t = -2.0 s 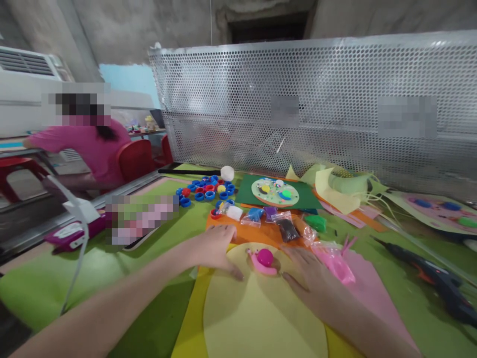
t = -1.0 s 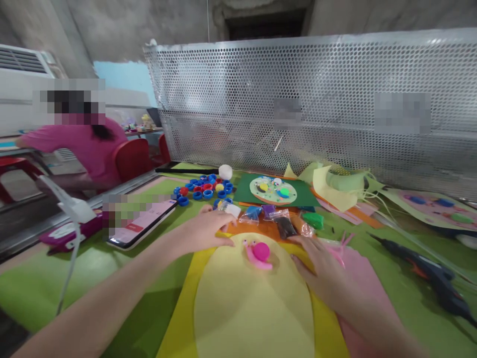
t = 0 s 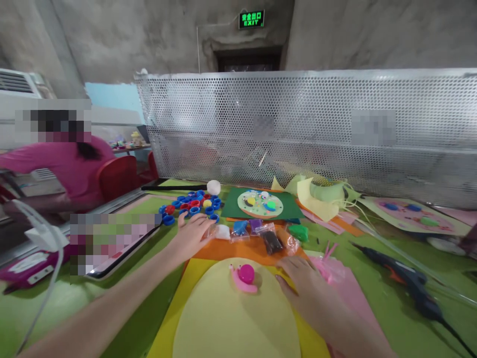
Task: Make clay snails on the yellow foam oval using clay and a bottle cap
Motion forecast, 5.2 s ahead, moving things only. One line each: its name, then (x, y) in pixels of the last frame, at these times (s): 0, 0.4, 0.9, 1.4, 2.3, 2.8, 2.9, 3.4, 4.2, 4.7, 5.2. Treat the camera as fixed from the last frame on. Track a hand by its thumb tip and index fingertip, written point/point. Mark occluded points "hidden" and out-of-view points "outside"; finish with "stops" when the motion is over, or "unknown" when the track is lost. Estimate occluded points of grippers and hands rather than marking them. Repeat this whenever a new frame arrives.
bag of purple clay: (256, 226) (256, 226) (256, 226) (256, 226) (253, 227) (243, 245) (257, 244) (251, 251) (257, 279) (259, 273) (251, 279)
left hand: (214, 231)/(216, 224) (210, 232)/(215, 218) (212, 232)/(211, 222) (211, 230)/(212, 222) (220, 247)/(235, 240) (239, 263)/(246, 277) (237, 261)/(247, 277) (242, 275)/(248, 284) (237, 280)/(236, 306) (232, 262)/(228, 225) (236, 258)/(208, 207)
right hand: (284, 275)/(277, 274) (321, 249)/(329, 254) (315, 266)/(319, 262) (300, 253)/(293, 241) (262, 229)/(256, 226) (254, 260)/(249, 260) (252, 262)/(248, 264) (246, 273)/(247, 291) (248, 296)/(251, 241) (251, 281)/(254, 267) (240, 290)/(247, 277)

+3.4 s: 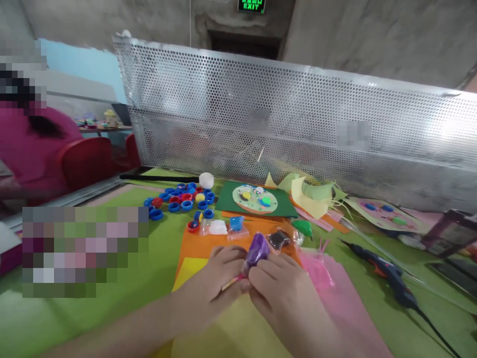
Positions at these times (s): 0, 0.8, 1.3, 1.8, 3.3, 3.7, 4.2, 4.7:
bag of purple clay: (257, 251) (269, 282) (268, 275) (258, 281) (274, 255) (281, 255) (268, 276) (265, 283)
left hand: (250, 278)/(254, 286) (249, 285)/(247, 313) (240, 264)/(237, 224) (244, 260)/(210, 202) (237, 242)/(225, 212) (233, 238)/(233, 230) (249, 272)/(248, 274) (246, 264)/(242, 271)
right hand: (254, 275)/(255, 295) (260, 302)/(264, 242) (257, 283)/(260, 268) (246, 294)/(252, 279) (264, 262)/(273, 254) (274, 255)/(283, 255) (267, 255)/(273, 279) (263, 260)/(269, 279)

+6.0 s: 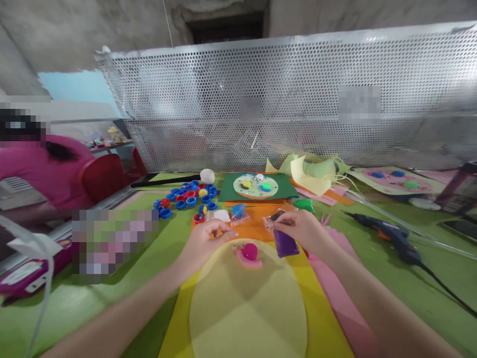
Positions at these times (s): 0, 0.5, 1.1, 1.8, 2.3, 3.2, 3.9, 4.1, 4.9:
bag of purple clay: (285, 240) (280, 237) (270, 228) stops
left hand: (235, 232)/(232, 238) (234, 231)/(232, 234) (236, 236)/(236, 238) (246, 251)/(248, 253) (251, 252)/(264, 260) (248, 250)/(271, 261) (256, 268)/(270, 257) (259, 275)/(274, 264) (238, 259)/(233, 256)
right hand: (274, 224)/(273, 230) (278, 224)/(269, 226) (276, 218)/(277, 202) (242, 259)/(241, 226) (242, 262)/(244, 228) (247, 268)/(244, 231) (257, 255)/(247, 234) (255, 264)/(247, 244) (246, 264)/(239, 242)

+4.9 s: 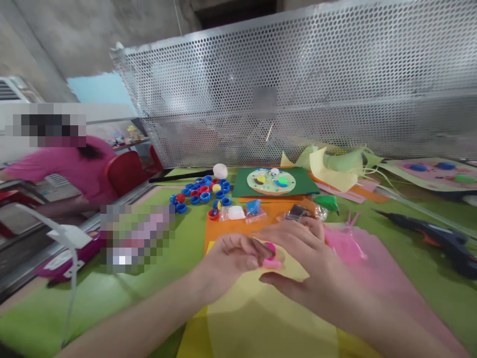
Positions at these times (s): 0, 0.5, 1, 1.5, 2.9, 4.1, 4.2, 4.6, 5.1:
left hand: (259, 264)/(253, 258) (265, 258)/(271, 269) (261, 254)/(265, 267) (265, 260)/(261, 253) (262, 246)/(284, 255) (263, 262)/(297, 265) (266, 268)/(303, 268) (266, 263)/(295, 271) (280, 284)/(296, 277)
right hand: (266, 267)/(258, 243) (263, 268)/(260, 256) (268, 261)/(260, 261) (273, 254)/(262, 256) (276, 257)/(262, 251) (276, 262)/(267, 257) (272, 266)/(261, 259) (277, 266)/(268, 258) (282, 269)/(268, 260)

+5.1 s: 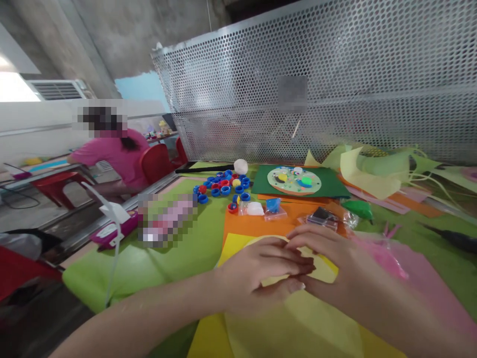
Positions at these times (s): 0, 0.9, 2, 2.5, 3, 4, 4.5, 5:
left hand: (304, 284)/(321, 280) (302, 283)/(316, 270) (291, 260)/(289, 262) (291, 263)/(286, 261) (290, 262)/(285, 260) (293, 259)/(299, 259) (294, 256)/(302, 259) (292, 255)/(304, 258)
right hand: (304, 270)/(289, 258) (298, 263)/(289, 261) (292, 265)/(285, 258) (296, 263)/(287, 259) (304, 266)/(289, 259) (302, 262)/(289, 256) (301, 260)/(291, 255) (305, 258)/(293, 254)

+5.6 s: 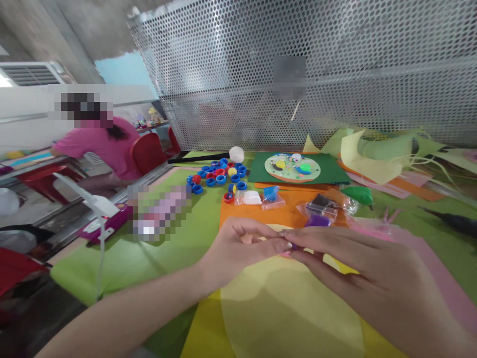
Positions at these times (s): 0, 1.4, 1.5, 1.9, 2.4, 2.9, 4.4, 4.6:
small piece of purple clay: (294, 247) (268, 229) (269, 231) (273, 237) (274, 236) (273, 234) hidden hidden
left hand: (289, 246)/(289, 245) (265, 227)/(266, 230) (266, 228)/(266, 233) (271, 236)/(272, 239) (273, 236)/(271, 238) (269, 229)/(275, 229) (260, 239)/(279, 202) (259, 238)/(273, 202)
right hand: (304, 249)/(291, 246) (315, 247)/(306, 235) (313, 250)/(306, 239) (312, 253)/(304, 240) (316, 254)/(306, 244) (320, 253)/(308, 245) (321, 254)/(307, 246) (319, 253)/(304, 244)

